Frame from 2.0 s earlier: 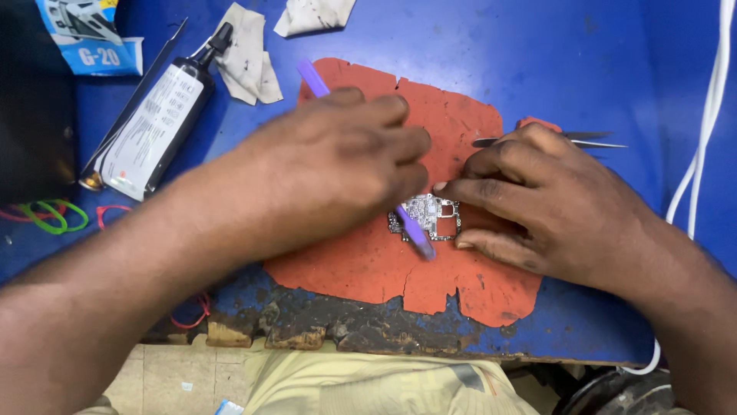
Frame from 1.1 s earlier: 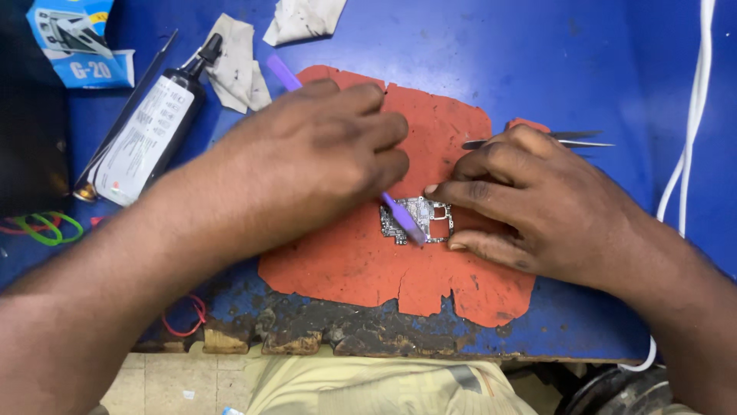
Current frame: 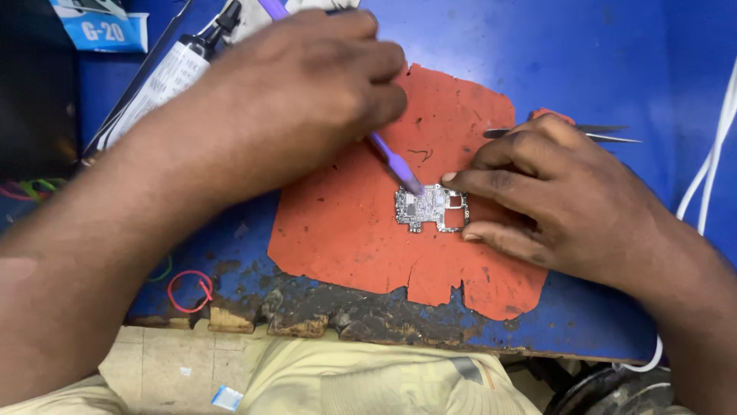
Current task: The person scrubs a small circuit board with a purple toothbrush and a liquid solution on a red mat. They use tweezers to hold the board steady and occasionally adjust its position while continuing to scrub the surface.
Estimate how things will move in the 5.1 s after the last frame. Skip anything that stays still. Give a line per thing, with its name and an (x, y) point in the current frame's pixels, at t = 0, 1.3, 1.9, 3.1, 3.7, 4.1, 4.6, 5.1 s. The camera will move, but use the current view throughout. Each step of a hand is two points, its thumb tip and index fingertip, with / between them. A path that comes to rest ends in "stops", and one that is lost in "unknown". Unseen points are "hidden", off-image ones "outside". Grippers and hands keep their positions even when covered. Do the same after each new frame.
purple toothbrush: (375, 141) (399, 186) (407, 175) (505, 251) (499, 180) (494, 185) (483, 190) (513, 189)
silver perforated tweezers: (578, 133) (578, 133) (578, 133) (570, 130) (567, 120) stops
left hand: (367, 137)/(366, 130) (377, 156)/(381, 150) (384, 153)/(384, 148) (482, 246)/(496, 241) (390, 137)/(411, 128) (399, 139)/(416, 123) (390, 134)/(419, 120) (393, 134)/(419, 120)
right hand: (477, 241)/(460, 186) (473, 241)/(459, 182) (473, 240)/(456, 182) (491, 233)/(481, 204) (528, 175)/(512, 160) (516, 194)/(512, 176) (518, 212)/(518, 194) (538, 207)/(527, 187)

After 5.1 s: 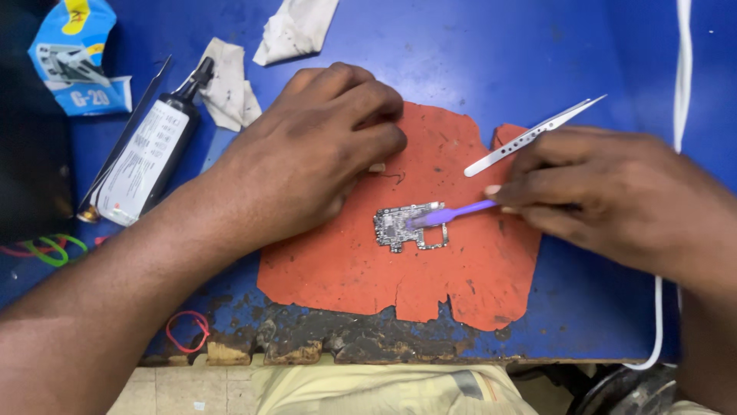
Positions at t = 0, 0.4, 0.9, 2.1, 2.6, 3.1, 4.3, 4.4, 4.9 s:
purple toothbrush: (488, 204) (485, 202) (449, 204) (488, 198) (457, 203) (466, 202) (484, 202) (469, 200) (492, 183)
right hand: (514, 220)/(502, 201) (504, 211)/(493, 196) (482, 219)/(474, 200) (513, 207)/(501, 190) (492, 217)/(480, 196) (501, 214)/(484, 195) (505, 211)/(487, 190) (499, 214)/(479, 193) (516, 184)/(510, 165)

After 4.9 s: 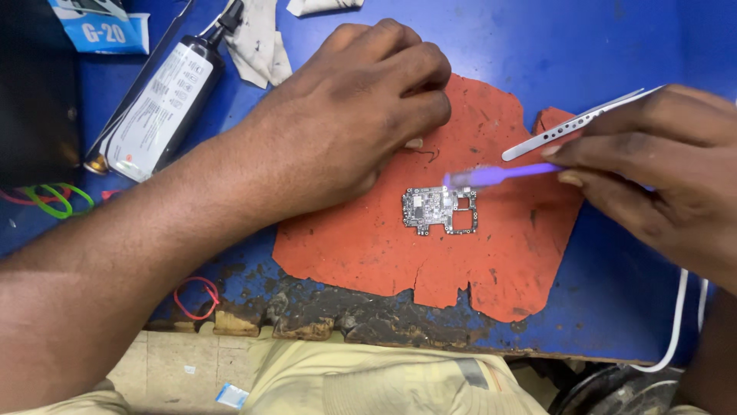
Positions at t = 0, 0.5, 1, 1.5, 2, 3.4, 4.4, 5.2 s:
purple toothbrush: (534, 169) (506, 182) (511, 172) (490, 193) (504, 184) (505, 176) (491, 192) (513, 184)
right hand: (561, 172)/(560, 151) (532, 175)/(530, 155) (539, 163)/(538, 164) (544, 194)/(529, 188) (553, 181)/(537, 180) (552, 177)/(542, 170) (540, 203)/(523, 194) (552, 182)/(541, 177)

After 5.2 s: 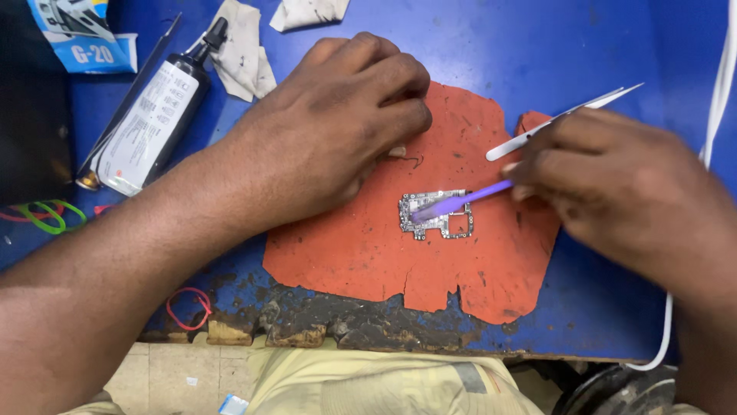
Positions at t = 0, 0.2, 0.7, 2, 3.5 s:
purple toothbrush: (495, 188) (475, 196) (511, 173) (513, 182) (475, 205)
right hand: (533, 185)/(522, 180) (530, 200)/(511, 195) (543, 177)/(527, 168) (542, 177)/(529, 174) (534, 196)/(512, 189)

